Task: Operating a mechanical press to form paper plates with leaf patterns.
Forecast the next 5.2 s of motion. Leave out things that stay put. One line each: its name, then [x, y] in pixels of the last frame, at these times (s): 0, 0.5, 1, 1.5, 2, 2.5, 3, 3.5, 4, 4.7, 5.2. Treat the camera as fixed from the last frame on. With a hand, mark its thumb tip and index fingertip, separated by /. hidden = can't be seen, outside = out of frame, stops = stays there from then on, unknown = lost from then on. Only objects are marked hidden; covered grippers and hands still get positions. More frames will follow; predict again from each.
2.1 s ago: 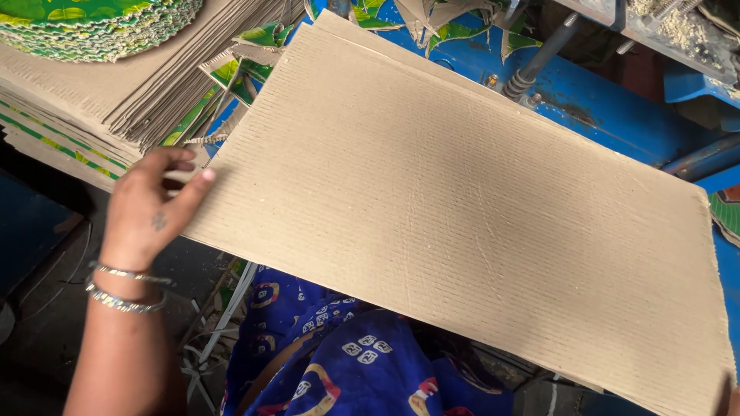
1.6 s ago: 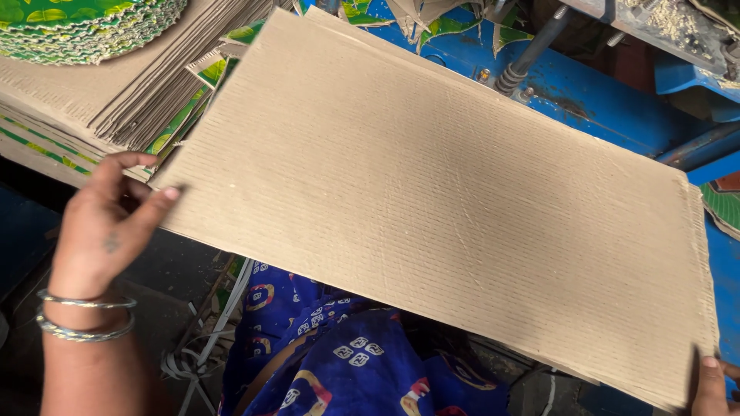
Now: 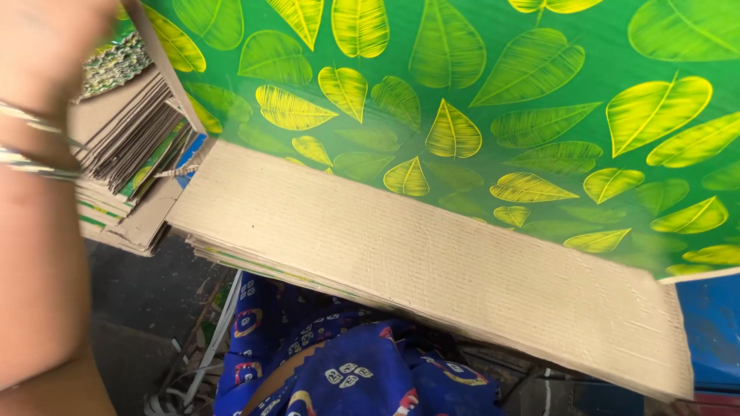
leaf-print cardboard sheet: [462, 104] [502, 137] [541, 204] [549, 216] [559, 211] stops
left hand: [151, 8]/[149, 20] [213, 131]/[203, 88] [310, 170]/[292, 146] [389, 157]/[397, 100] [489, 126]/[494, 82] [486, 121]/[488, 80] [485, 124]/[484, 81] [487, 113]/[490, 72] outside outside [386, 10]/outside

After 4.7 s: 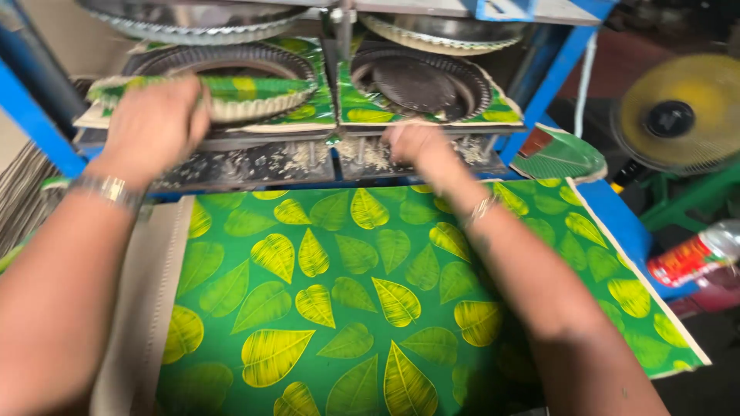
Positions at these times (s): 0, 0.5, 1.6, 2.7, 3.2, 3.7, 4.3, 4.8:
leaf-print paper plate: [208, 95] [190, 143] [321, 284] outside outside outside stops
leaf-print paper plate: [439, 40] [443, 34] [320, 357] hidden hidden hidden hidden hidden
leaf-print cardboard offcut: [422, 116] [422, 116] [422, 116] [285, 301] [224, 296] [89, 257] [98, 225] [18, 327]
leaf-print cardboard offcut: [249, 121] [249, 121] [249, 121] [249, 121] [249, 121] [189, 130] [94, 143] [25, 160]
left hand: [208, 119]/[198, 103] [155, 220]/[165, 202] [339, 390]/[335, 345] outside outside outside [146, 293]/[148, 248] outside
right hand: [396, 146]/[394, 142] [506, 44]/[502, 43] [422, 304]/[403, 288] [246, 265]/[215, 218] [245, 275]/[202, 241] [122, 149]/[132, 106] [248, 184]/[243, 181] [71, 228]/[50, 224]

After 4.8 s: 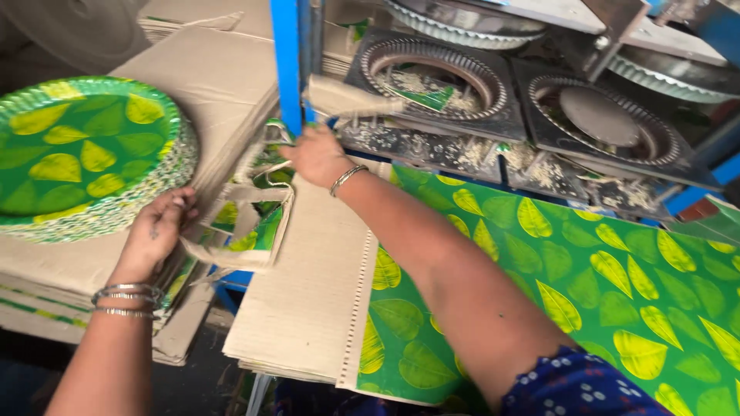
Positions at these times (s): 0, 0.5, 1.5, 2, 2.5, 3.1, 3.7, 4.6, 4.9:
leaf-print cardboard sheet: [543, 295] [543, 295] [571, 299] [564, 293] [569, 180] [517, 104] [498, 102] [486, 95] [484, 99]
leaf-print cardboard offcut: [335, 104] [202, 167] [267, 269] [267, 269] [267, 269] [267, 269] [267, 269] hidden hidden
left hand: [181, 203]/[191, 192] [246, 246]/[217, 210] [358, 368]/[347, 300] [269, 296]/[272, 268] [254, 180]/[246, 152] [339, 117]/[302, 94] [341, 113]/[305, 94] [309, 110]/[301, 105] [312, 109]/[307, 107]
right hand: [291, 164]/[278, 158] [231, 229]/[229, 219] unknown

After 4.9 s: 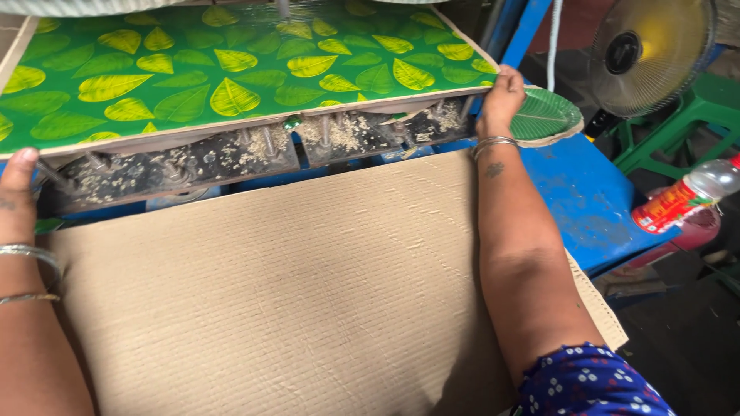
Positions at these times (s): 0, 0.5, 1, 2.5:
leaf-print cardboard sheet: [249, 69] [245, 56] [233, 44] hidden
left hand: [28, 157]/[29, 153] [37, 153]/outside [16, 142]/outside outside
right hand: [505, 68]/[498, 66] [513, 57]/[501, 58] [512, 47]/[504, 51] [455, 145]/[466, 104]

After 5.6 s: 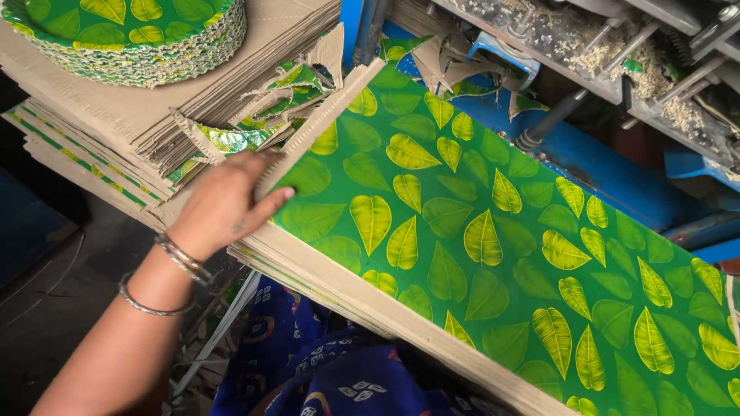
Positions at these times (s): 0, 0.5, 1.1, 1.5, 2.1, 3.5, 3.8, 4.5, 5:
leaf-print cardboard offcut: hidden hidden hidden hidden hidden hidden hidden [537, 12] [485, 38]
left hand: [290, 197]/[280, 158] [388, 165]/[392, 115] [449, 147]/[445, 111] [425, 143]/[426, 111] [441, 143]/[440, 113] [510, 168]/[500, 147] [507, 171]/[500, 148] [537, 92]/[538, 77] [541, 91]/[542, 56]

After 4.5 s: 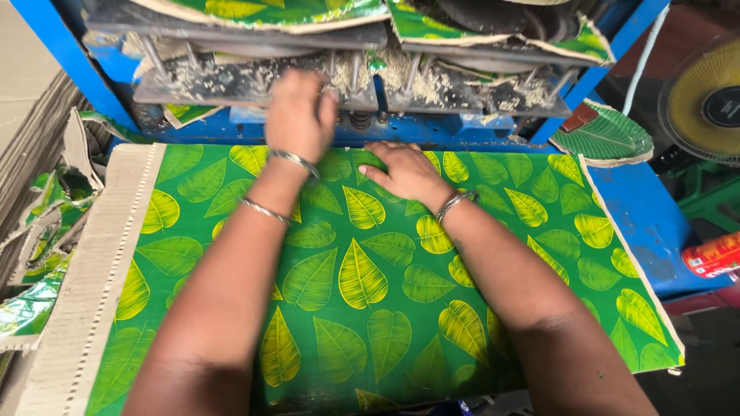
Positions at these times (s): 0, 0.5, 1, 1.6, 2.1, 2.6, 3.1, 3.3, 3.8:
leaf-print cardboard offcut: [277, 18] [252, 62] [241, 71] [104, 64] outside [90, 159] [59, 161] [40, 163] [40, 163]
leaf-print cardboard offcut: [497, 37] [497, 37] [505, 79] [271, 151] outside [134, 169] [77, 184] stops
leaf-print paper plate: [260, 6] [260, 6] [260, 6] [260, 6] [260, 6] [260, 6] [260, 6] [252, 15] [240, 22]
leaf-print paper plate: hidden [487, 34] [487, 34] [487, 34] [487, 34] [487, 34] [469, 20] [473, 25] [482, 60]
left hand: [332, 97]/[324, 82] [345, 85]/[327, 49] [324, 81]/[324, 66] [77, 112]/[59, 125] outside [112, 183]/[102, 174] [140, 82]/[117, 62] [275, 70]/[258, 51] [297, 54]/[298, 54]
right hand: [362, 169]/[367, 146] [363, 166]/[368, 141] [398, 129]/[419, 71] [325, 184]/[313, 178] outside [288, 192]/[266, 143] [438, 62]/[451, 44] [440, 65]/[446, 56] [525, 124]/[517, 105]

